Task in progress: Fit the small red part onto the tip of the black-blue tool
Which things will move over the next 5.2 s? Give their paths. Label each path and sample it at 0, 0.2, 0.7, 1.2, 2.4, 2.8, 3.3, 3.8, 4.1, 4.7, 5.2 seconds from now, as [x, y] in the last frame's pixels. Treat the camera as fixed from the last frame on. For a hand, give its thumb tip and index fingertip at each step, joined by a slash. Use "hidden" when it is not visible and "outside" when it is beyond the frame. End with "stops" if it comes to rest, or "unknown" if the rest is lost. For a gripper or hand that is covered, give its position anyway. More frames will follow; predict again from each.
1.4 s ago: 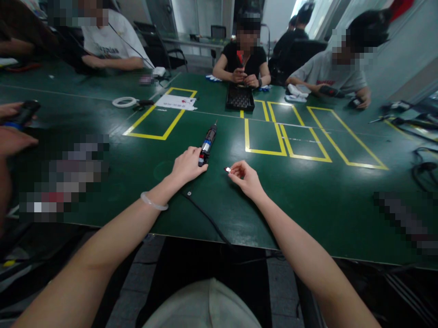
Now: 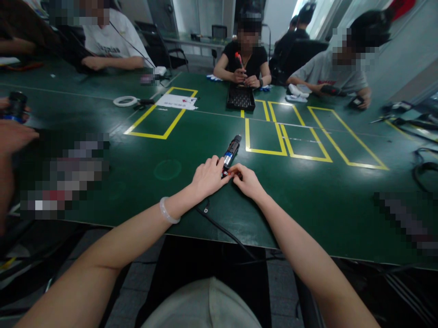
black-blue corded electric screwdriver: [230, 157] [225, 152] [176, 131] [172, 131] [173, 132] [173, 132] [173, 132] [179, 134] [208, 147] [232, 159] [233, 159]
left hand: [230, 174]/[223, 164] [223, 171]/[219, 156] [177, 147]/[169, 138] [172, 144]/[168, 141] [222, 175]/[231, 168] [228, 174]/[227, 172] [196, 146]/[192, 134] [183, 153]/[175, 143] [208, 165]/[202, 151] [225, 180]/[226, 163] [228, 177]/[226, 161]
right hand: [236, 177]/[229, 173] [236, 176]/[231, 171] [235, 175]/[230, 175] [234, 176]/[230, 176] [229, 174]/[230, 170] [231, 169]/[230, 170] [230, 172]/[232, 168] [229, 173]/[231, 170] [228, 174]/[231, 171] [227, 178]/[228, 177] [229, 174]/[226, 175]

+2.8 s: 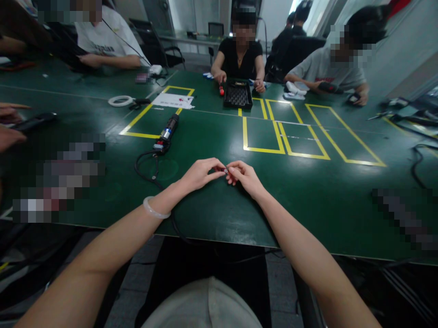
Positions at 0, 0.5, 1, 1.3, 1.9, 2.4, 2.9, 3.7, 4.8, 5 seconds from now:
black-blue corded electric screwdriver: [167, 133] [167, 133] [174, 134] [204, 146] [228, 158] [229, 158] [202, 142] [163, 130] stops
small red part: [226, 170] [226, 168] [225, 170] [224, 172] [223, 174] [223, 173] [197, 160] [163, 143] [225, 171] [224, 171]
left hand: [225, 173]/[225, 171] [193, 145]/[188, 133] [180, 153]/[172, 143] [205, 165]/[200, 150] [222, 180]/[223, 162] [226, 176]/[223, 160] [200, 159]/[194, 144] [165, 146]/[160, 140] [222, 174]/[228, 169] [223, 174]/[225, 171]
right hand: [228, 168]/[228, 169] [227, 171]/[230, 168] [227, 172]/[229, 169] [226, 174]/[228, 170] [225, 177]/[226, 176] [227, 173]/[223, 174] [230, 172]/[227, 173] [229, 174]/[225, 174] [226, 169]/[226, 176] [225, 170]/[225, 175]

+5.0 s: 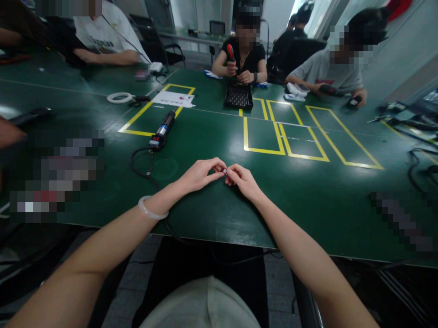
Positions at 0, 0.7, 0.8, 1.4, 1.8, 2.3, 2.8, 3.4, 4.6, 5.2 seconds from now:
black-blue corded electric screwdriver: [163, 130] [165, 129] [164, 128] [196, 143] [223, 158] [226, 160] [224, 157] [175, 132] [162, 131] [162, 131]
small red part: [225, 171] [225, 170] [224, 171] [221, 173] [222, 174] [221, 176] hidden hidden [210, 157] [226, 171]
left hand: [224, 174]/[225, 171] [171, 144]/[161, 130] [167, 146]/[158, 137] [199, 164]/[194, 148] [216, 180]/[219, 162] [222, 180]/[221, 165] [220, 177]/[219, 161] [175, 148]/[168, 137] [211, 156]/[216, 151] [225, 178]/[228, 169]
right hand: [226, 170]/[226, 175] [226, 174]/[228, 171] [226, 174]/[227, 171] [224, 176]/[226, 174] [225, 177]/[227, 176] [222, 179]/[223, 178] [242, 159]/[239, 168] [235, 166]/[235, 171] [230, 173]/[229, 170] [228, 169]/[228, 172]

